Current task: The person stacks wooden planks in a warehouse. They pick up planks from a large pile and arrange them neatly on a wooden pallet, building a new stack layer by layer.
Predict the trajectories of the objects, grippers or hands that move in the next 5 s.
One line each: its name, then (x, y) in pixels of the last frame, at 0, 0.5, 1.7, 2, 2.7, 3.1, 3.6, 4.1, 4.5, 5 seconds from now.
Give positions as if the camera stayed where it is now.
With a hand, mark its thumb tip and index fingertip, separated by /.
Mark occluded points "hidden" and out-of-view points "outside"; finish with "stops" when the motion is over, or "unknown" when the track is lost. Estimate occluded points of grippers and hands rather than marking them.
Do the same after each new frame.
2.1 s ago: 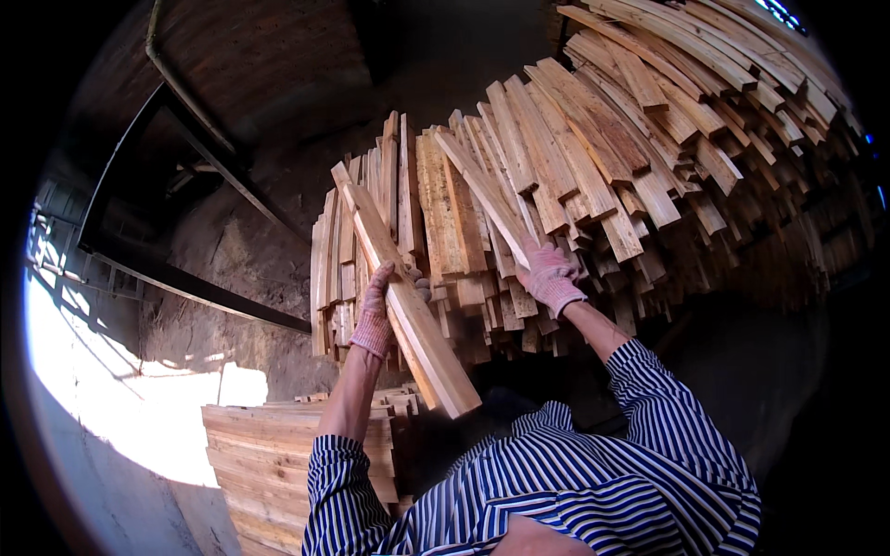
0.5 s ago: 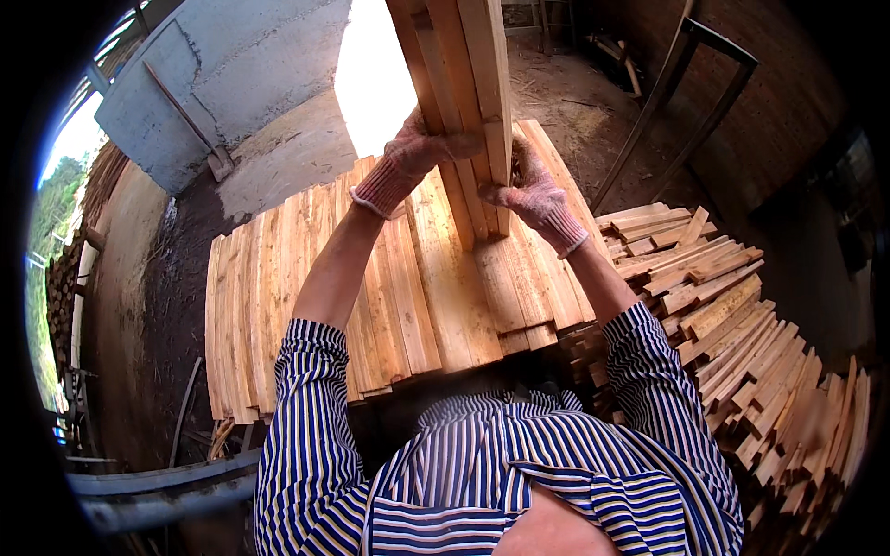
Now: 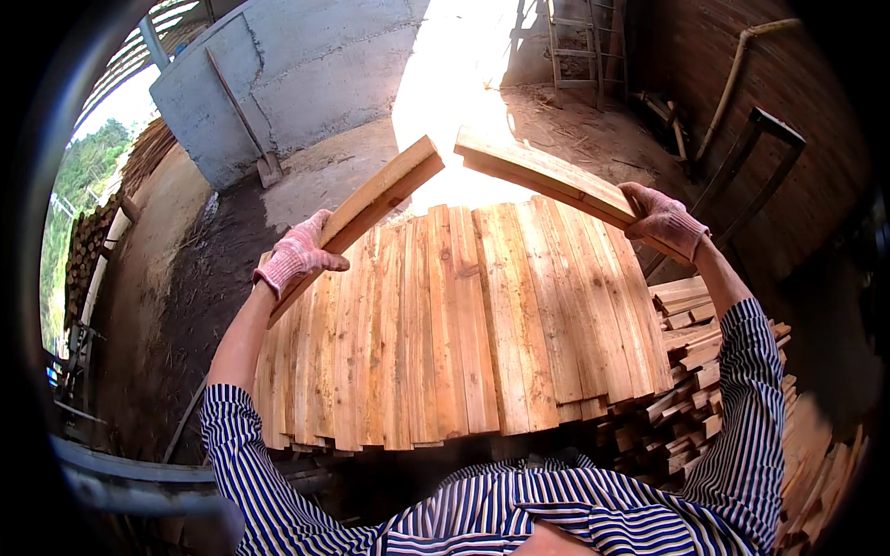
bundle of wooden planks: (355, 218) (334, 247) (317, 254) stops
bundle of wooden planks: (577, 188) (517, 223) (561, 213) stops
bundle of wooden planks: hidden hidden hidden (760, 391) (740, 408) (739, 392) (738, 394) (758, 358) (656, 207) (555, 189)
bundle of wooden planks: hidden hidden (765, 380) (766, 374) (787, 428) (760, 411) (766, 410) (796, 369) (736, 248) (616, 202)
left hand: (345, 270)/(332, 219) (322, 275)/(327, 239) (330, 247)/(336, 214) (577, 222)/(592, 188) (716, 441)/(707, 420) (729, 408)/(719, 409) (736, 415)/(735, 396) (777, 378)/(763, 366) (736, 211)/(715, 179) (584, 235)/(578, 181)
right hand: (627, 241)/(614, 197) (555, 226)/(538, 205) (708, 314)/(729, 302) (714, 399)/(732, 390) (746, 466)/(745, 455) (724, 424)/(724, 430) (727, 432)/(728, 428) (744, 411)/(748, 393) (669, 338)/(686, 265) (591, 294)/(585, 227)

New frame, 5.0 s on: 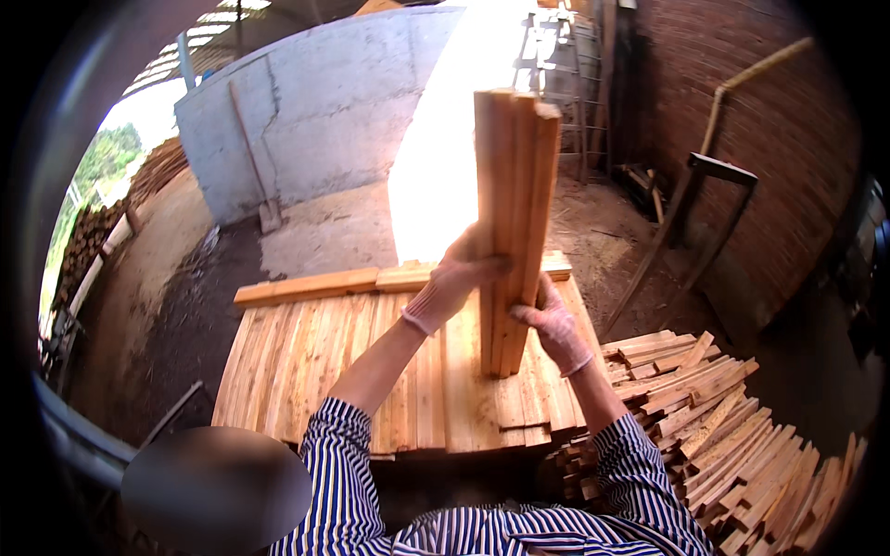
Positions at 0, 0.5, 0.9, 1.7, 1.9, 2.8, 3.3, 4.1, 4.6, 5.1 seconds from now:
bundle of wooden planks: (306, 286) (306, 286) (306, 286) (306, 286) (306, 286) (323, 290) (328, 289) (339, 276) stops
bundle of wooden planks: (466, 272) (466, 272) (466, 272) (466, 272) (466, 272) (468, 263) (478, 270) (509, 270) stops
bundle of wooden planks: (496, 236) (330, 321) (302, 410) (307, 417) (330, 427) stops
bundle of wooden planks: (528, 236) (522, 303) (495, 393) (502, 404) stops
bundle of wooden planks: hidden hidden hidden hidden hidden hidden hidden (718, 405) (720, 399) (700, 393)
left hand: (507, 265)/(509, 227) (311, 356)/(309, 313) (297, 426)/(298, 393) (307, 420)/(314, 390) (324, 327)/(326, 293) (317, 304)/(323, 278) (309, 303)/(318, 282) (508, 251)/(508, 226) (701, 408)/(701, 375) (683, 383)/(673, 375)
right hand: (514, 312)/(518, 265) (569, 356)/(559, 315) (523, 406)/(510, 373) (520, 409)/(510, 372) (494, 335)/(489, 291) (503, 274)/(478, 256) (479, 275)/(467, 263) (672, 451)/(689, 449) (689, 432)/(714, 432) (673, 416)/(686, 426)

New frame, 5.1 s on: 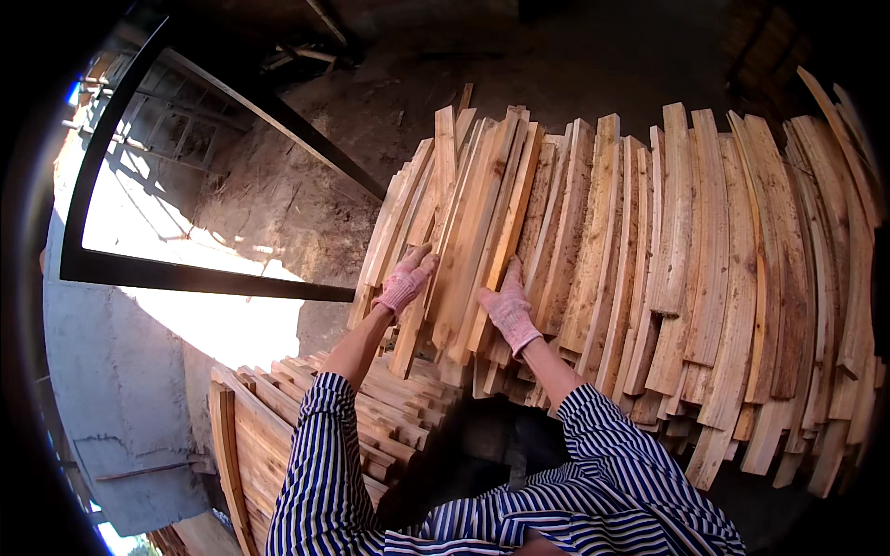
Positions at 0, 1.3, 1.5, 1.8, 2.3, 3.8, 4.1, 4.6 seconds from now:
bundle of wooden planks: (473, 236) (515, 233) (532, 229) (534, 219) (522, 334) outside outside outside
left hand: (438, 258)/(429, 244) (486, 233)/(487, 237) (489, 210)/(504, 226) (513, 197)/(521, 210) (498, 324)/(498, 302) outside/(232, 555) outside outside
right hand: (479, 290)/(515, 262) (530, 231)/(521, 235) (567, 225)/(553, 229) (562, 223)/(553, 221) (564, 339)/(551, 312) outside/(218, 541) outside outside

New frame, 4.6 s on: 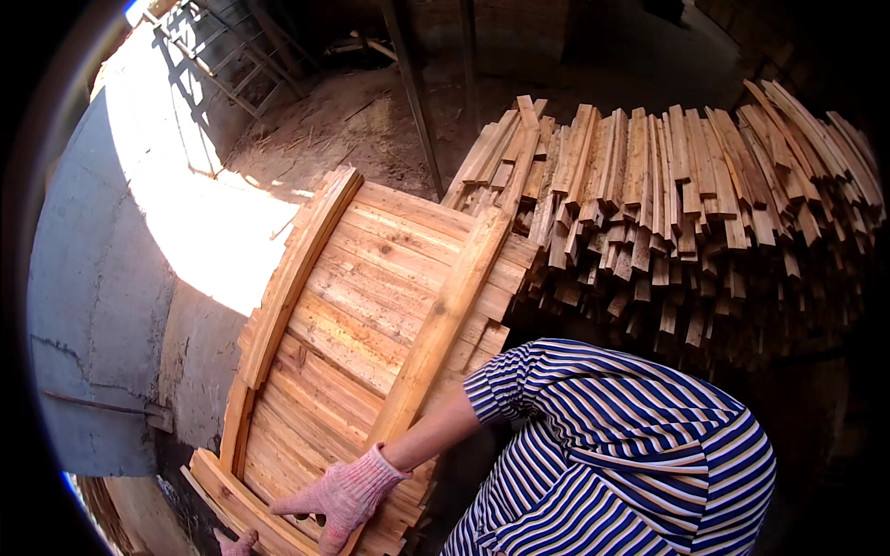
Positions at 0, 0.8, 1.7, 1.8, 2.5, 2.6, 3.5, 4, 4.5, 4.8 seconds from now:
bundle of wooden planks: (250, 514) hidden hidden hidden hidden hidden (266, 535) stops
bundle of wooden planks: (512, 160) (540, 143) (528, 125) (538, 128) (530, 125) (526, 131) (517, 129) (369, 318) (277, 499) (283, 520)
left hand: (239, 522)/(217, 523) (511, 207)/(490, 192) (520, 150)/(502, 146) (518, 156)/(501, 147) (506, 164)/(493, 149) (505, 163)/(496, 152) (560, 213)/(502, 188) (411, 367)/(404, 351) (329, 484)/(292, 506) (297, 527)/(286, 530)
right hand: (345, 549)/(283, 499) (589, 258)/(585, 263) (585, 249)/(582, 254) (586, 251)/(590, 255) (590, 251)/(590, 260) (590, 248)/(590, 254) (528, 160)/(492, 160) (377, 295)/(356, 265) (291, 462)/(274, 396) (304, 504)/(285, 462)

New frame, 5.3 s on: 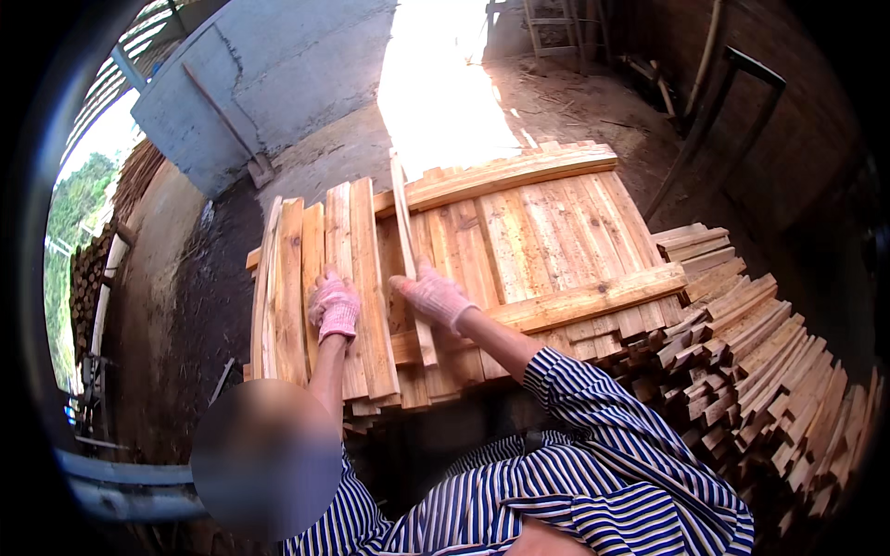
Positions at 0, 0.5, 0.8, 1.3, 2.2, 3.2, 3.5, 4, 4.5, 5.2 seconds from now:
bundle of wooden planks: hidden hidden hidden hidden (797, 321) (797, 321) (794, 341) (799, 339) (798, 322) (802, 306)
left hand: (341, 282)/(323, 275) (421, 231)/(407, 218) (593, 252)/(587, 228) (638, 293)/(632, 270) (655, 324)/(653, 311) (729, 352)/(722, 347) (752, 358)/(740, 348) (753, 349)/(737, 353) (748, 316)/(737, 325) (740, 343)/(724, 324)
right hand: (384, 282)/(418, 257) (401, 322)/(403, 274) (453, 314)/(457, 271) (536, 276)/(533, 217) (873, 306)/(876, 300) (761, 377)/(761, 382) (739, 420)/(718, 421) (745, 396)/(719, 379) (752, 344)/(741, 363) (775, 348)/(757, 337)

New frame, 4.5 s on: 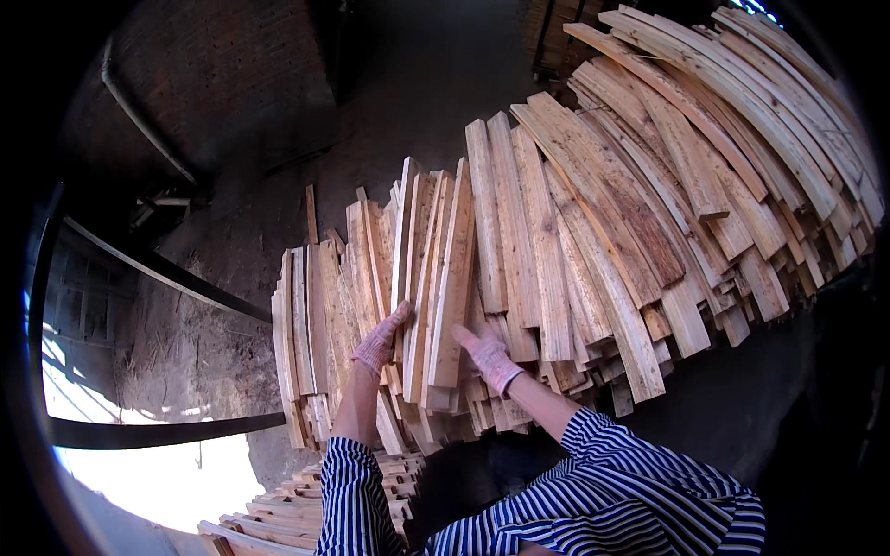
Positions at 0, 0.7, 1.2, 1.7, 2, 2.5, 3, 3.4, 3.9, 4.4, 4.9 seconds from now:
bundle of wooden planks: (434, 285) (404, 503) hidden hidden hidden hidden hidden hidden hidden hidden hidden
bundle of wooden planks: hidden hidden hidden hidden hidden (830, 197) (828, 176) (767, 116) (692, 128) (627, 153) (611, 187)
left hand: (400, 307)/(410, 312) (439, 460)/(403, 422) unknown
right hand: (444, 333)/(467, 333) (466, 371)/(436, 363) unknown

